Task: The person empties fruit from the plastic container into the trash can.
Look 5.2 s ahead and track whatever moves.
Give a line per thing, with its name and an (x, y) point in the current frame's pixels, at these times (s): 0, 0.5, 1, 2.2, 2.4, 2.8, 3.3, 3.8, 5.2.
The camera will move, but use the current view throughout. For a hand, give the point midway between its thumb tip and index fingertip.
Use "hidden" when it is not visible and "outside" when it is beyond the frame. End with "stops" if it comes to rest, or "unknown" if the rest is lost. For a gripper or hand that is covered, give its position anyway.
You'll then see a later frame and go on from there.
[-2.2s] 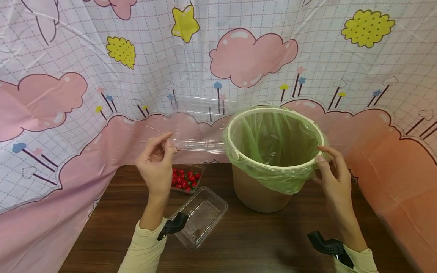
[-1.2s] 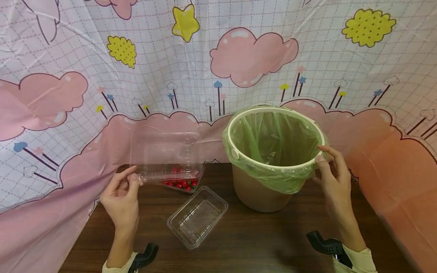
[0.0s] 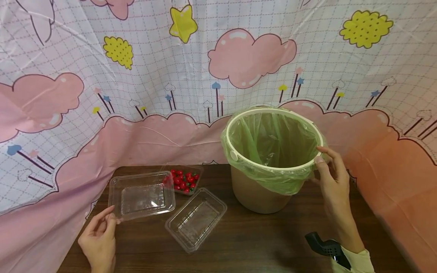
empty clear plastic container: (142, 196) (136, 207) (136, 211) (136, 216) stops
left hand: (118, 209) (112, 220) (114, 225) (117, 230) (117, 229) (111, 223) (120, 205) (141, 187) (157, 174)

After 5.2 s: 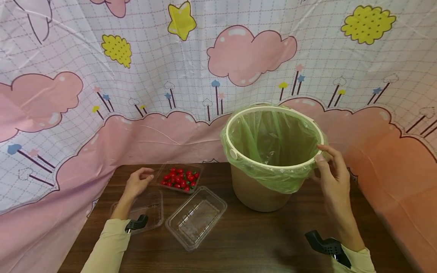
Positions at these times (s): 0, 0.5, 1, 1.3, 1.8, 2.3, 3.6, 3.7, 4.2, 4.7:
clear plastic tomato container: (179, 178) (179, 178) (179, 177) (180, 175) (178, 172) (175, 169) (171, 163) (170, 163) (172, 158) (176, 151)
bunch of red cherry tomatoes: (180, 179) (180, 179) (181, 178) (180, 176) (178, 173) (175, 171) (172, 167) (172, 167) (174, 161) (177, 154)
left hand: (157, 173) (162, 177) (163, 175) (162, 173) (160, 171) (155, 171) (150, 169) (149, 168) (149, 161) (150, 154)

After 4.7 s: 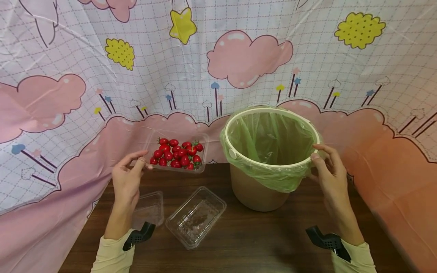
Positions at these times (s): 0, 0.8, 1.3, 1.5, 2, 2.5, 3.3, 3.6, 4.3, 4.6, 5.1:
clear plastic tomato container: (177, 151) (182, 138) (190, 131) (193, 127) (206, 119) (219, 116) (231, 117) (234, 117) (237, 118) (239, 120) (242, 122)
bunch of red cherry tomatoes: (178, 154) (183, 140) (191, 132) (193, 129) (205, 122) (217, 120) (228, 122) (231, 123) (234, 124) (237, 128) (242, 131)
left hand: (151, 154) (154, 138) (162, 129) (166, 125) (177, 117) (191, 114) (204, 114) (206, 116) (211, 116) (212, 117) (216, 118)

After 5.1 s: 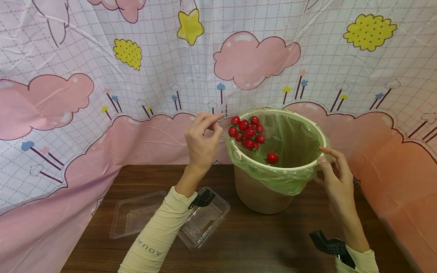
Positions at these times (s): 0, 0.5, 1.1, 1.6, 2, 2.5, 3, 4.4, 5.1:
clear plastic tomato container: (248, 123) (250, 123) (251, 123) (254, 123) (249, 123) (220, 118) (196, 123) (188, 160) (190, 173)
bunch of red cherry tomatoes: (247, 133) (250, 137) (250, 136) (256, 148) hidden hidden hidden hidden hidden
left hand: (222, 119) (224, 121) (230, 125) (238, 129) (235, 131) (200, 125) (171, 134) (167, 161) (170, 169)

